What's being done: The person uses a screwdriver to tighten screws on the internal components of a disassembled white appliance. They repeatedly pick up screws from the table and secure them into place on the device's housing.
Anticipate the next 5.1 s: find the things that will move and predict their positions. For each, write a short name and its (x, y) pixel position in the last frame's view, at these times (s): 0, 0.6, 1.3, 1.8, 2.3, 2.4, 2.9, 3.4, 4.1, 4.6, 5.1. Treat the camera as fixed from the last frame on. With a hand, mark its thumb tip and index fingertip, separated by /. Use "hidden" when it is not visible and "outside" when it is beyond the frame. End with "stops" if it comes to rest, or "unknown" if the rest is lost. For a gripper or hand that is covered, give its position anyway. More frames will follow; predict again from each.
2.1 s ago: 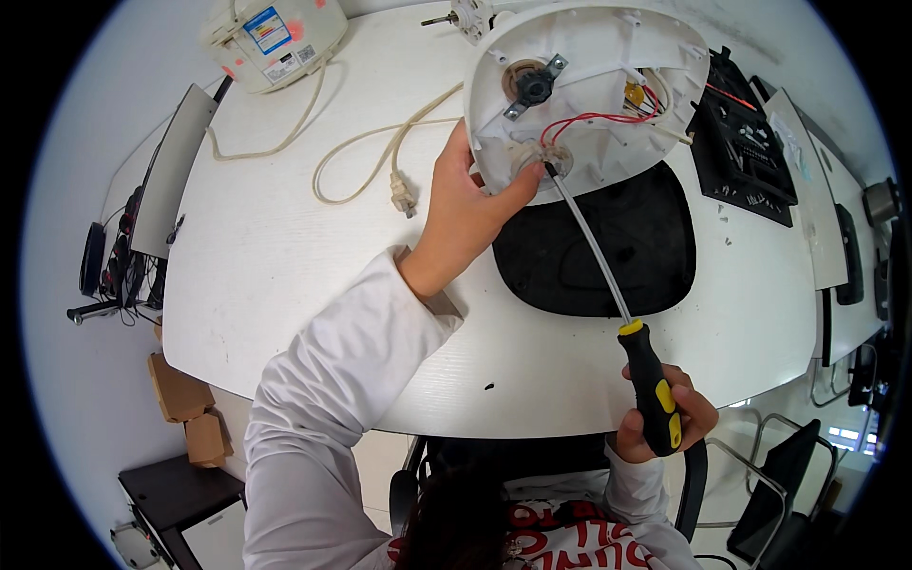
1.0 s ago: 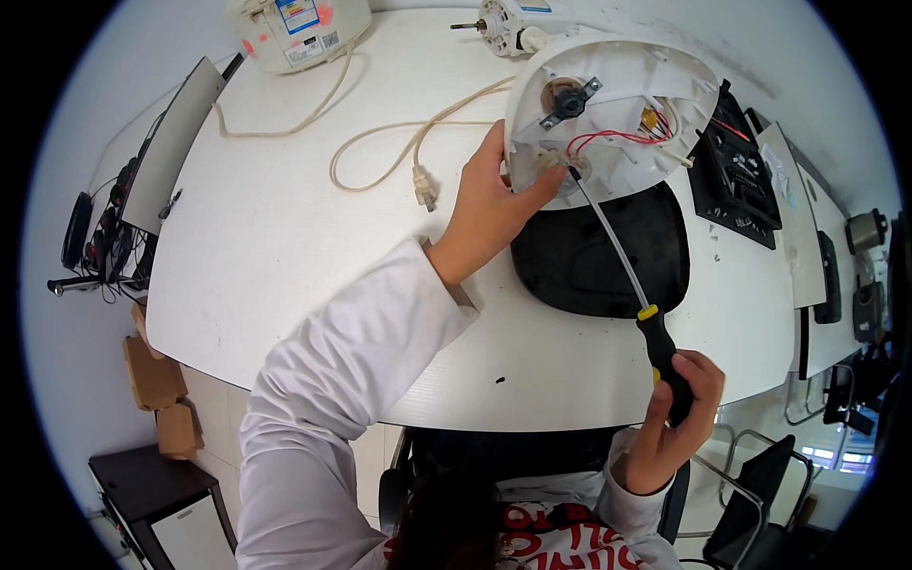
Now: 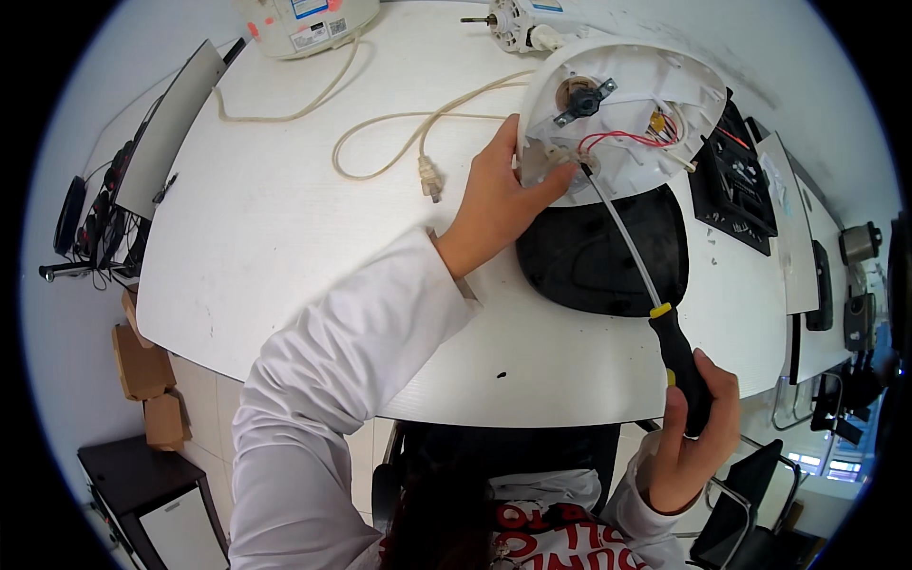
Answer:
black and yellow screwdriver: (661, 313) (679, 301) (677, 302) (683, 300) (656, 313) (674, 305) (663, 309) (665, 306) (662, 307) (672, 303) (671, 304)
right hand: (658, 397)/(697, 359) (685, 378)/(717, 351) (683, 378)/(719, 350) (690, 377)/(726, 350) (650, 386)/(700, 355) (673, 377)/(712, 355) (653, 380)/(703, 340) (658, 378)/(705, 340) (655, 379)/(707, 330) (679, 373)/(708, 339) (668, 368)/(708, 336)

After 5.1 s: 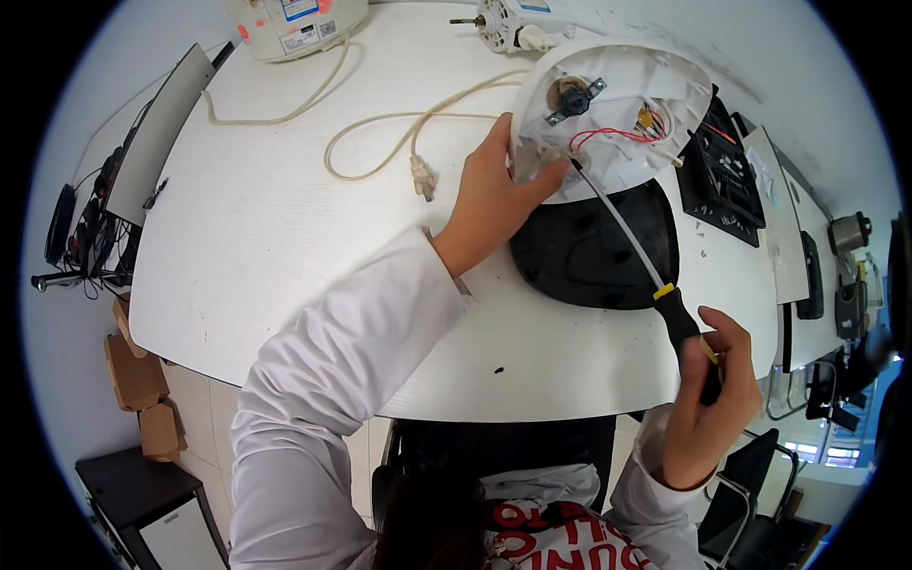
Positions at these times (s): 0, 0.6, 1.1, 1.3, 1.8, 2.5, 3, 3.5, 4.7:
black and yellow screwdriver: (664, 294) (673, 289) (670, 290) (681, 282) (668, 289) (665, 290) (670, 284) (645, 301) (684, 376)
left hand: (565, 165)/(543, 128) (566, 165)/(542, 133) (564, 162)/(542, 133) (566, 162)/(543, 134) (565, 161)/(544, 128) (563, 162)/(542, 131) (563, 161)/(541, 133) (564, 162)/(540, 133) (546, 153)/(520, 125)
right hand: (663, 357)/(701, 324) (686, 332)/(709, 314) (677, 351)/(712, 306) (694, 342)/(722, 310) (676, 342)/(701, 305) (673, 340)/(697, 302) (692, 320)/(691, 290) (688, 325)/(650, 311) (701, 400)/(683, 372)

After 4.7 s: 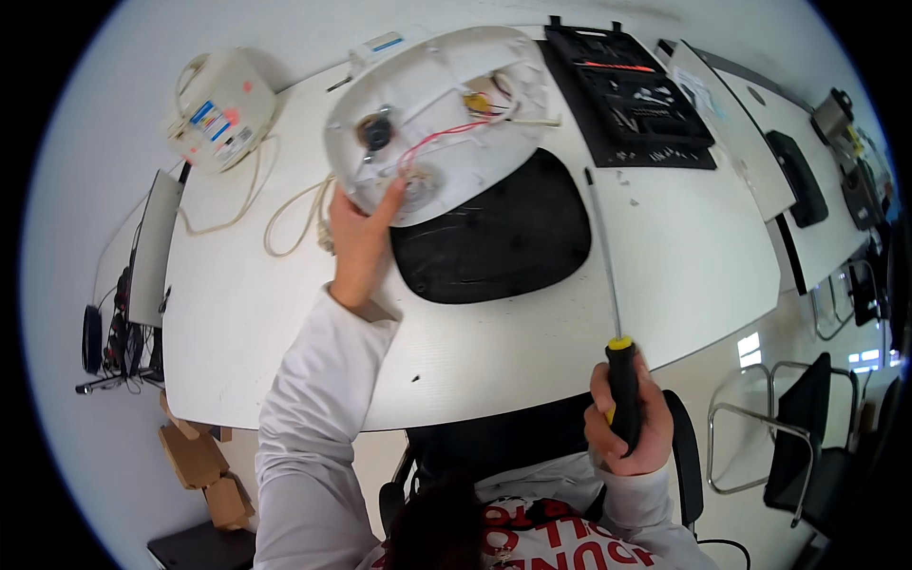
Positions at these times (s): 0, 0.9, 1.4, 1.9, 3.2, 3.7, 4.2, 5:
black and yellow screwdriver: (620, 346) (729, 332) (730, 341) (732, 337) (570, 311) (562, 315) (550, 318) (544, 310)
small metal screw: (633, 201) (633, 201) (629, 204) (642, 208) (395, 270) (379, 272) (383, 274) (389, 257)
left hand: (405, 180)/(387, 163) (612, 231)/(623, 216) (619, 209)/(622, 198) (628, 216)/(624, 210) (402, 290)/(392, 271) (390, 289)/(375, 274) (390, 292)/(377, 281) (383, 266)/(392, 255)
right hand: (649, 369)/(620, 342) (712, 346)/(733, 331) (715, 355)/(734, 341) (716, 351)/(737, 331) (581, 329)/(573, 303) (571, 332)/(566, 308) (559, 340)/(555, 310) (556, 333)/(552, 299)

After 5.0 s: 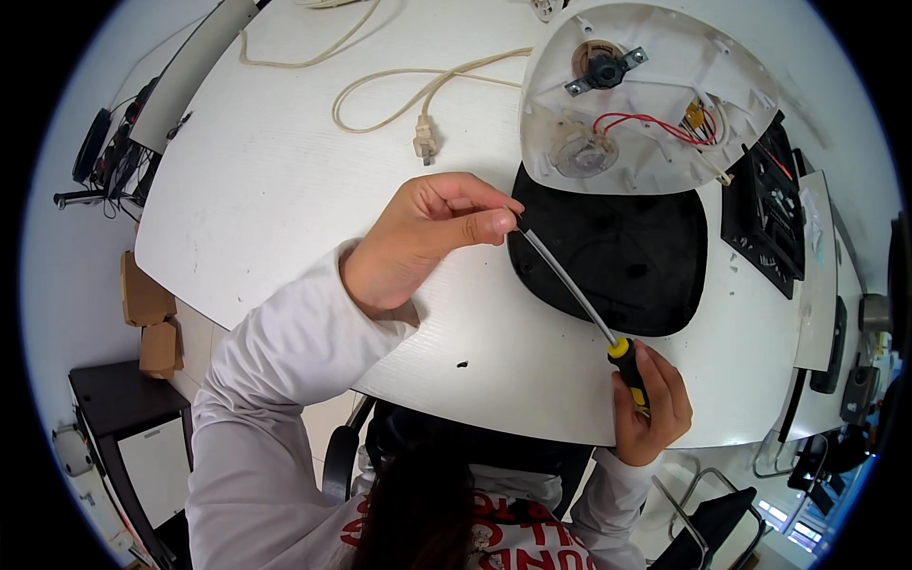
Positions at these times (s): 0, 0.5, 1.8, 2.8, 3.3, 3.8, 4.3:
small metal screw: (514, 214) (517, 211) (511, 216) (617, 170) hidden hidden hidden
left hand: (500, 220)/(513, 211) (497, 203)/(514, 205) (496, 207)/(508, 216) (537, 159)/(537, 107) (547, 170)/(546, 127) (545, 164)/(548, 127) (549, 162)/(548, 127)
right hand: (613, 374)/(639, 348) (616, 371)/(640, 346) (613, 372)/(634, 351) (602, 399)/(648, 385) (591, 402)/(638, 408) stops

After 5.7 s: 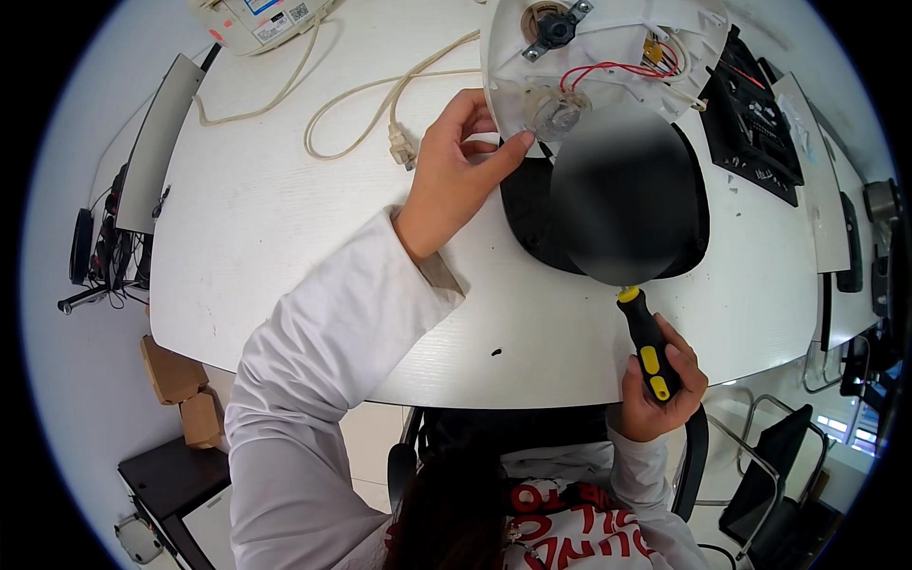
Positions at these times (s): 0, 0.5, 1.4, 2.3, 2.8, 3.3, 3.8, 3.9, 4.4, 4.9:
right hand: (623, 353)/(669, 347) (617, 353)/(662, 341) (624, 353)/(654, 315) (639, 368)/(686, 328) (622, 377)/(660, 337) (638, 366)/(664, 329) (615, 377)/(662, 346) (621, 377)/(667, 355) (651, 360)/(676, 338) (639, 361)/(676, 337)

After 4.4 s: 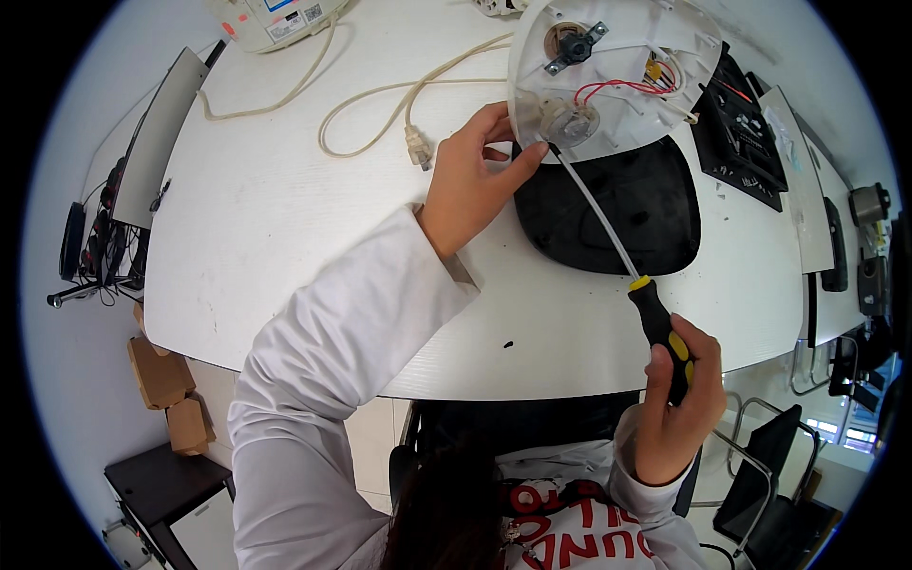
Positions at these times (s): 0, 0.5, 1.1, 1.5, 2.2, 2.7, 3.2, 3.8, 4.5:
black and yellow screwdriver: (640, 286) (637, 289) (638, 284) (633, 287) (641, 289) (665, 278) (641, 290) stops
right hand: (652, 349)/(675, 328) (640, 351)/(676, 325) (651, 334)/(670, 321) (622, 351)/(676, 317) (661, 330)/(652, 332) (664, 326)/(692, 314) (676, 313)/(632, 332) (641, 334)/(653, 313) (678, 317)/(627, 318)

